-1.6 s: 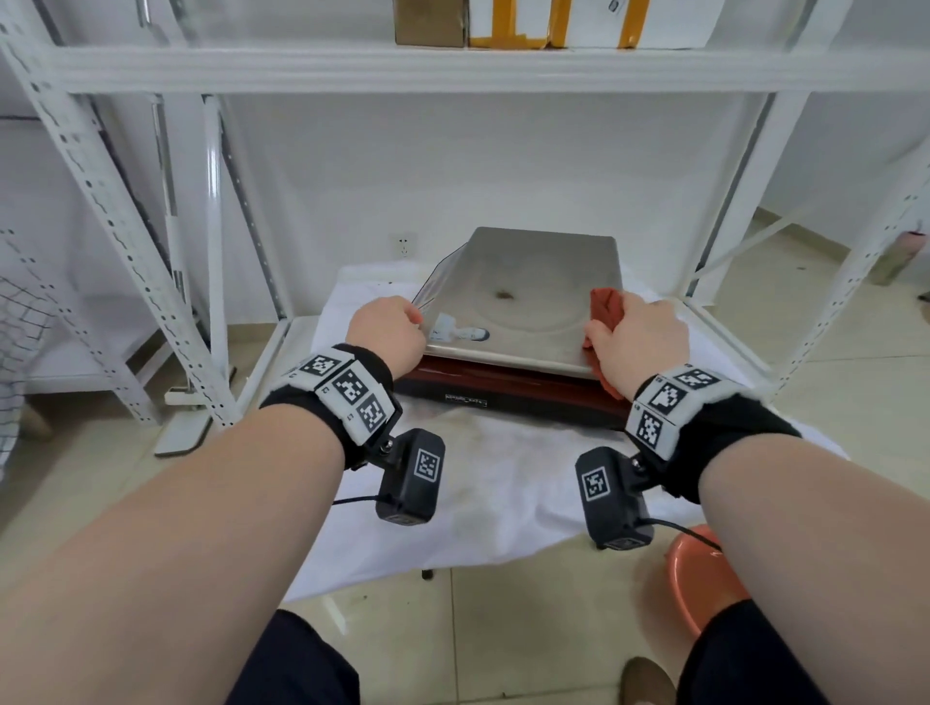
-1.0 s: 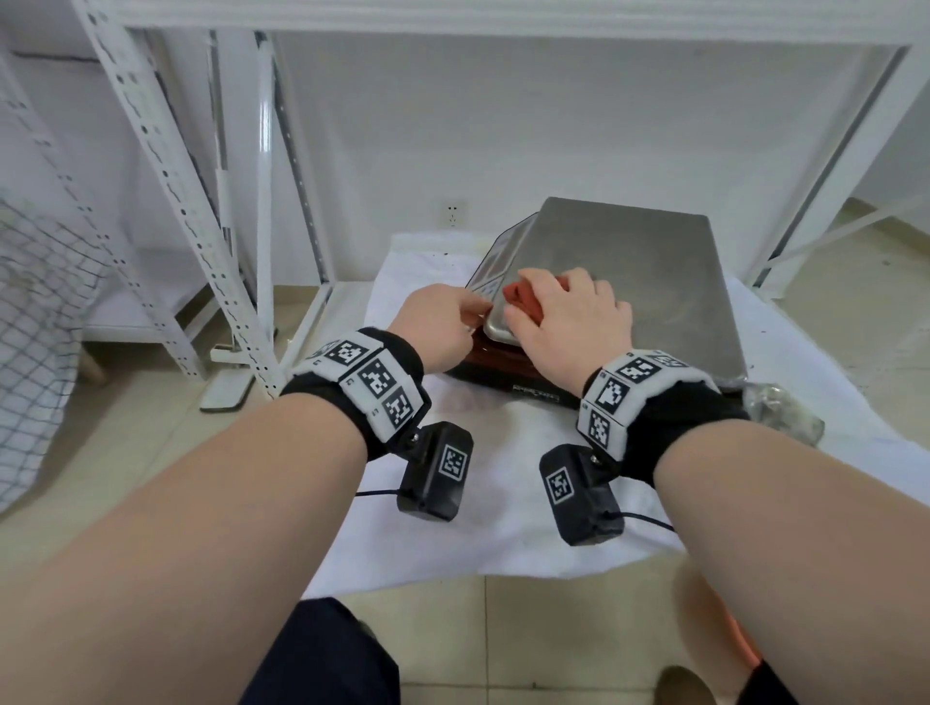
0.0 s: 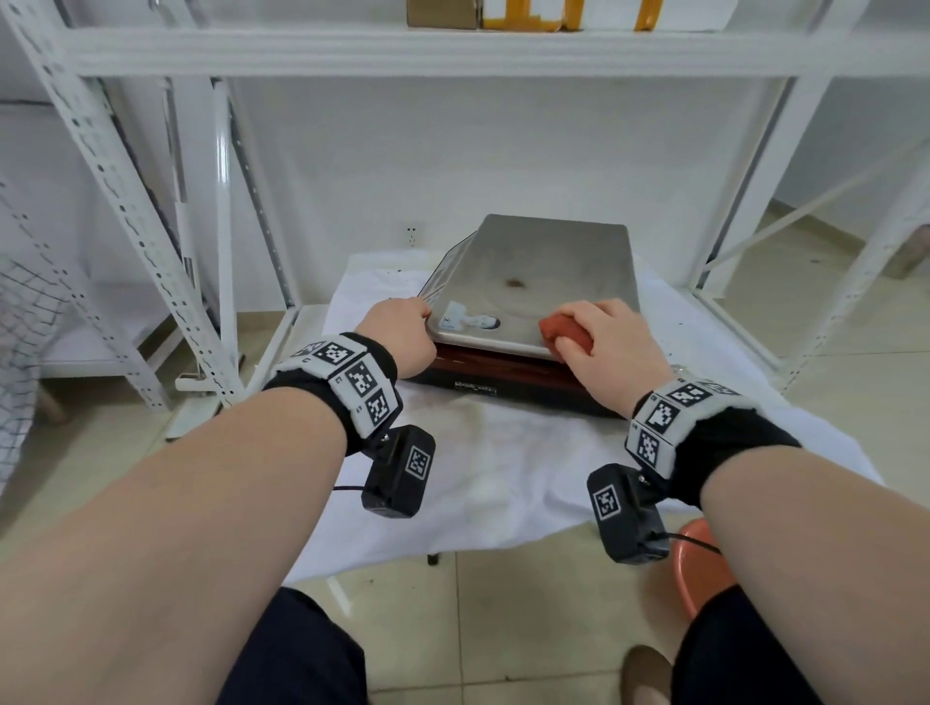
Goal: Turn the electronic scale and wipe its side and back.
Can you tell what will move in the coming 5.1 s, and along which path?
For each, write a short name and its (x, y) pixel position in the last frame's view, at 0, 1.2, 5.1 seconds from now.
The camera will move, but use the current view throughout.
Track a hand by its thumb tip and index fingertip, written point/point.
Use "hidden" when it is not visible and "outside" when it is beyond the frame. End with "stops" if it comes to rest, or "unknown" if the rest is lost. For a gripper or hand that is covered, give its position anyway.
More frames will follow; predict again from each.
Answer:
red electronic scale with steel pan: (530, 308) (533, 306) (516, 322)
red cleaning cloth: (565, 331) (656, 300) hidden
left hand: (416, 339)/(433, 323) (457, 260)/(414, 300) (393, 252)/(400, 275)
right hand: (560, 340)/(551, 318) (660, 289)/(646, 283) unknown

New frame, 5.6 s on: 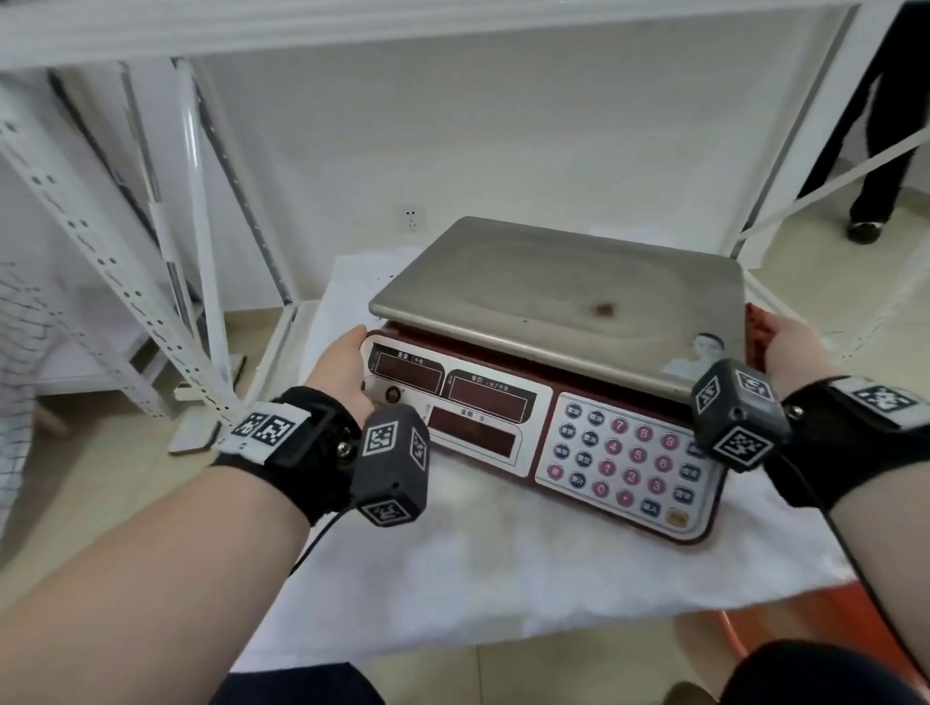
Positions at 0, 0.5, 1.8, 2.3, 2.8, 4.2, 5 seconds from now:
red electronic scale with steel pan: (555, 356) (547, 355) (527, 326) (524, 328) (519, 330) (527, 335) (527, 335)
red cleaning cloth: (757, 334) (751, 355) (724, 258) (598, 316) (642, 314) (378, 368) (578, 381)
left hand: (375, 329)/(403, 349) (388, 274)/(411, 330) (381, 306)/(387, 328) (398, 371)/(391, 321) (388, 371)/(392, 320) (334, 402)/(346, 314) (376, 397)/(367, 349)
right hand: (730, 304)/(735, 332) (751, 334)/(742, 335) (701, 268)/(740, 240) (582, 324)/(597, 298) (629, 325)/(643, 294) (396, 422)/(361, 410) (587, 410)/(565, 360)

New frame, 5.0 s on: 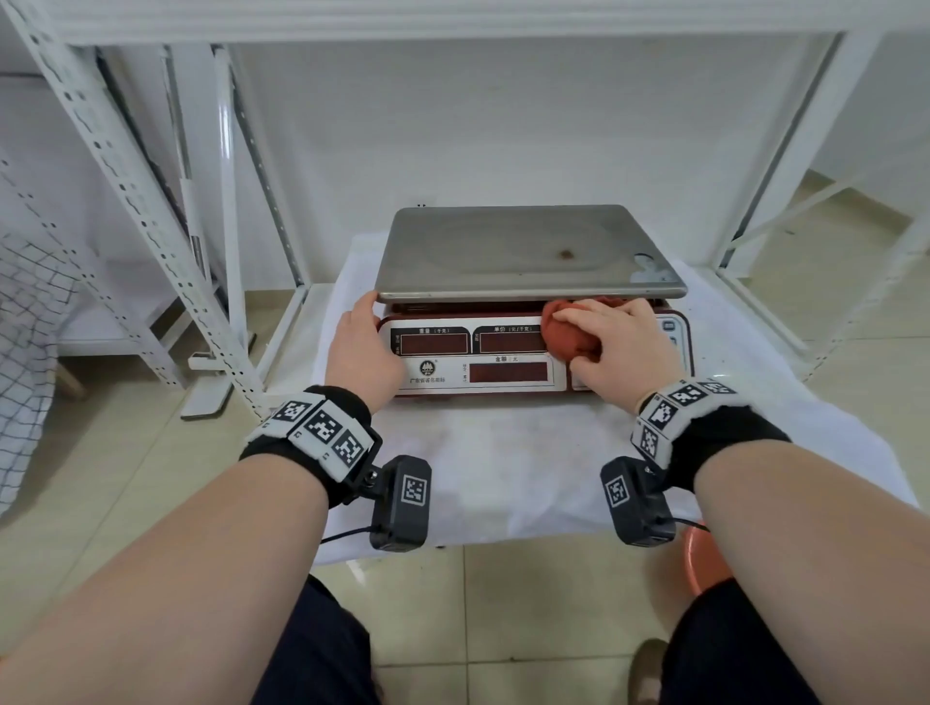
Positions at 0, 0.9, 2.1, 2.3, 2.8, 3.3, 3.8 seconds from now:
red cleaning cloth: (567, 331) (536, 337) (607, 373) (660, 376) (724, 368) (905, 406) (914, 526)
left hand: (396, 335)/(390, 296) (387, 367)/(373, 299) (509, 356)/(526, 331) (547, 359)/(570, 336) (687, 367)/(694, 357) (820, 389)/(836, 380) outside
right hand: (573, 354)/(557, 314) (515, 350)/(532, 343) (630, 391)/(584, 378) (672, 399)/(637, 373) (723, 390)/(698, 350) (901, 411)/(914, 390) (919, 516)/outside

